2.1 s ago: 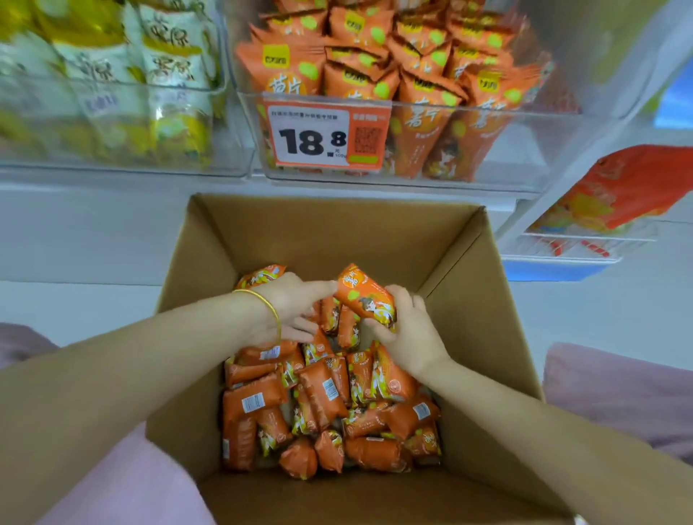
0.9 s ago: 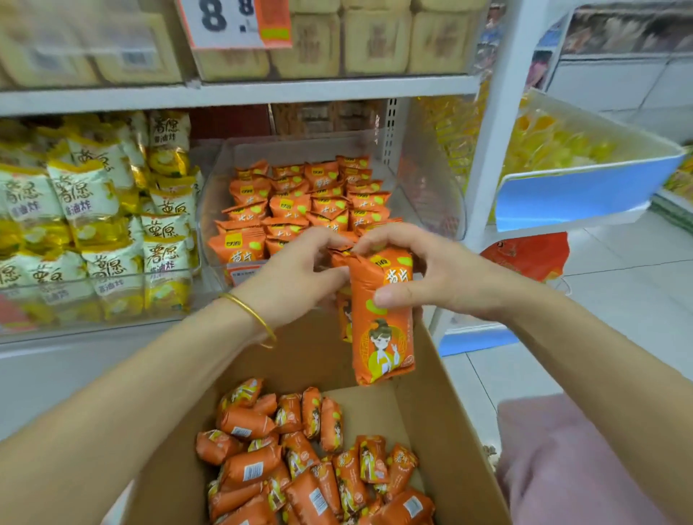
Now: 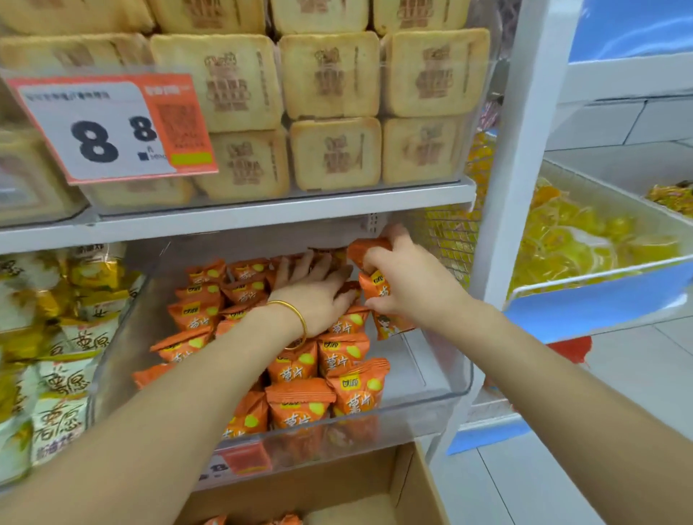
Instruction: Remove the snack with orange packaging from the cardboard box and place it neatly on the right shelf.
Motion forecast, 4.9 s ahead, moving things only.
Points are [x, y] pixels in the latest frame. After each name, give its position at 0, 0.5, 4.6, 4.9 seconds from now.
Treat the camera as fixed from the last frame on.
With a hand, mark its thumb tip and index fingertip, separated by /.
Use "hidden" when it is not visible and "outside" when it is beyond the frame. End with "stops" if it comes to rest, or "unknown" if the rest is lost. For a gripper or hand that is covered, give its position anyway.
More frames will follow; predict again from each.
pair of orange snack packets: hidden hidden outside [422, 324]
left hand: [355, 288]/[351, 263] [347, 293]/[348, 266] outside/[356, 393] [411, 366]/[385, 255]
right hand: [363, 298]/[363, 262] [367, 283]/[364, 253] outside/[328, 475] [420, 372]/[392, 287]

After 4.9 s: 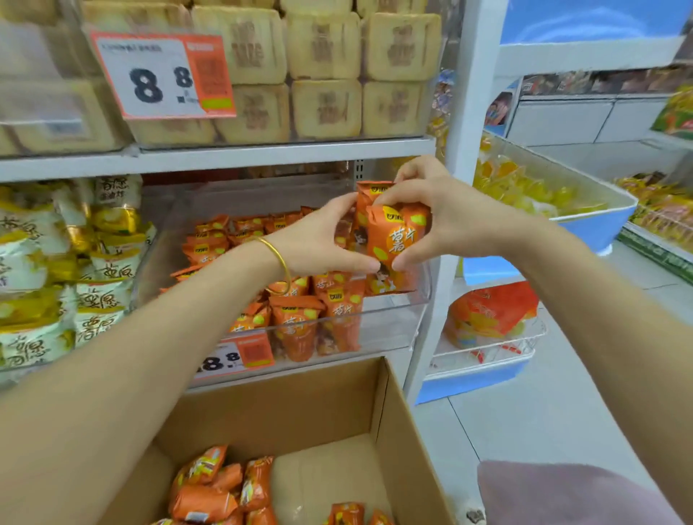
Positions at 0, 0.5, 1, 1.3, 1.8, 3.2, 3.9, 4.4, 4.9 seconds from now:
pair of orange snack packets: [391, 238] [371, 260] [368, 274] [372, 268] [364, 255] [365, 253] [372, 242] stops
pair of orange snack packets: [357, 516] [357, 516] [357, 516] [357, 516] [357, 516] [357, 516] [357, 516] [353, 520] [339, 499]
left hand: [382, 266]/[365, 192] [340, 247]/[343, 234] [339, 248]/[338, 241] [317, 268]/[322, 245] [334, 297]/[336, 263] [333, 299]/[333, 263] outside outside outside/[279, 499]
right hand: [388, 267]/[368, 208] [369, 271]/[355, 227] [377, 268]/[364, 234] [386, 260]/[375, 236] [376, 266]/[368, 242] [363, 257]/[364, 237] [340, 511]/[329, 502] outside/[367, 506] [317, 512]/[343, 497]

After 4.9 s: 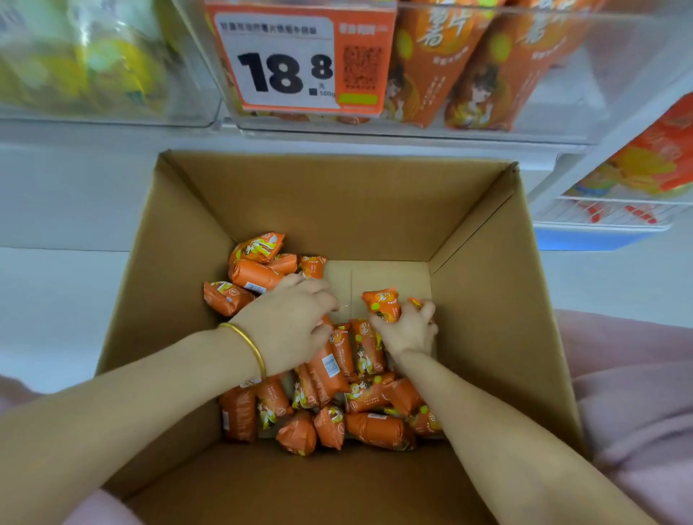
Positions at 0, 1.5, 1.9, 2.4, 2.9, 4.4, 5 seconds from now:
pair of orange snack packets: [392, 310] outside outside outside outside [638, 2] outside
left hand: [330, 317]/[343, 294] outside outside outside outside outside [239, 270]/[259, 252]
right hand: [370, 314]/[396, 309] outside outside outside outside outside [308, 253]/[292, 252]

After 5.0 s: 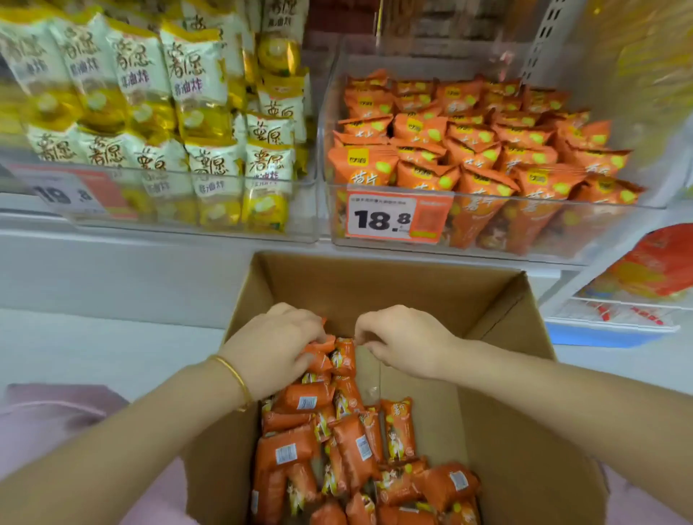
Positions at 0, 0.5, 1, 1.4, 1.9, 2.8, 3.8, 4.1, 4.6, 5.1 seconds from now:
orange snack packet: hidden hidden hidden hidden hidden [307, 360] [283, 324] [292, 310] [317, 305] [367, 198]
orange snack packet: hidden hidden hidden hidden hidden [319, 311] [368, 323] [343, 339] [339, 347] [389, 263]
left hand: [321, 348]/[332, 334] [277, 322]/[290, 311] [273, 318]/[286, 306] [280, 321]/[290, 311] [274, 313]/[285, 304] [312, 332]/[304, 311] [278, 310]/[274, 276] [286, 316]/[290, 293] [311, 317]/[316, 287] [349, 196]/[360, 176]
right hand: [371, 337]/[356, 336] [301, 358]/[298, 323] [294, 370]/[301, 344] [302, 379]/[297, 350] [293, 378]/[296, 348] [312, 336]/[317, 330] [369, 317]/[365, 299] [360, 343]/[354, 290] [375, 358]/[345, 297] [430, 276]/[407, 191]

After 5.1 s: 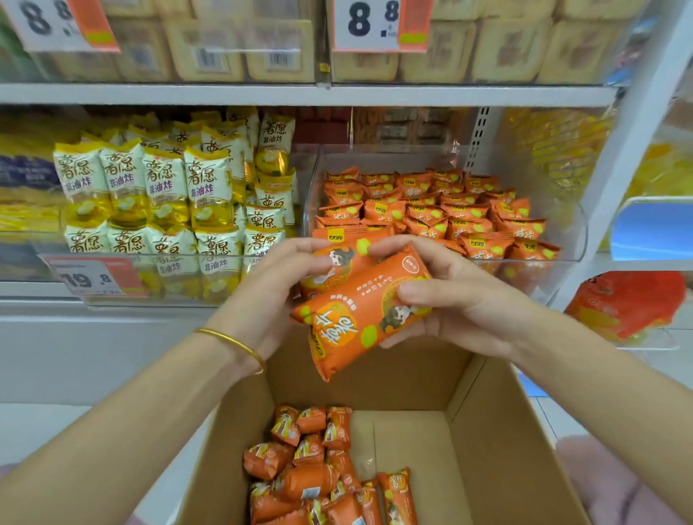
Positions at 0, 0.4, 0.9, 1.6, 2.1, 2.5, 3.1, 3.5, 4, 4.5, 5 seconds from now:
orange snack packet: [341, 263] [341, 105] [322, 129] [337, 148] [322, 140] [314, 137] [311, 131] [311, 131] [311, 131] [327, 135] [327, 137]
orange snack packet: [363, 310] [370, 167] [357, 171] [374, 164] [361, 160] [345, 142] [355, 146] [356, 188] [298, 175] [265, 174] [275, 179]
left hand: [332, 263]/[341, 248] [325, 189]/[325, 155] [319, 211]/[327, 171] [319, 214]/[333, 175] [319, 215]/[332, 176] [319, 215]/[331, 175] [320, 214]/[332, 173] [343, 212]/[309, 148] [308, 198]/[267, 164] [285, 188]/[250, 179] [293, 194]/[248, 177]
right hand: [392, 317]/[372, 257] [369, 189]/[365, 137] [345, 188]/[335, 151] [359, 141]/[362, 136] [334, 134]/[362, 121] [319, 155]/[343, 137] [330, 161]/[351, 150] [357, 211]/[369, 167] [338, 136]/[350, 143] [333, 137]/[355, 143] [359, 148]/[368, 141]

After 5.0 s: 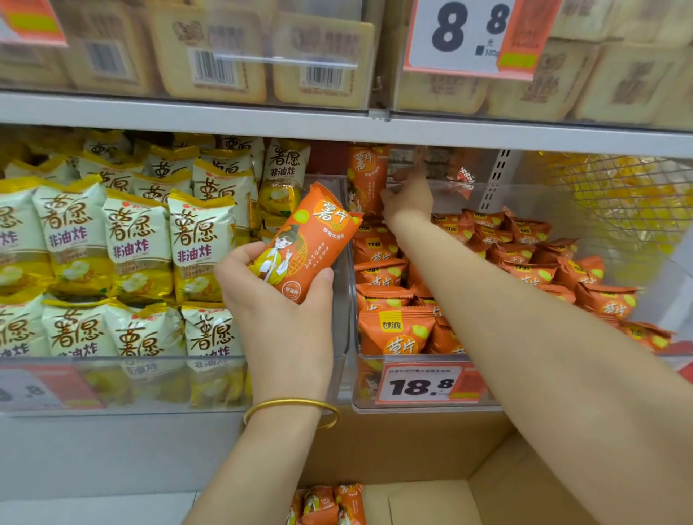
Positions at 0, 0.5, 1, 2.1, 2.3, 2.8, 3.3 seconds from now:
orange snack packet: [368, 180] [364, 177] [374, 198] [367, 181] stops
orange snack packet: [306, 244] [306, 243] [312, 235] [314, 234] [325, 229] [345, 217] [398, 192]
left hand: [331, 263]/[270, 243] [332, 261]/[261, 240] [333, 252]/[266, 234] [335, 249]/[267, 232] [344, 248]/[278, 231] [369, 262]/[330, 203] [362, 264]/[350, 220]
right hand: [389, 185]/[397, 176] [369, 190]/[383, 179] [394, 201]/[400, 178] [370, 164]/[386, 186] [391, 225]/[378, 210] [374, 190]/[364, 206] [388, 210]/[395, 193]

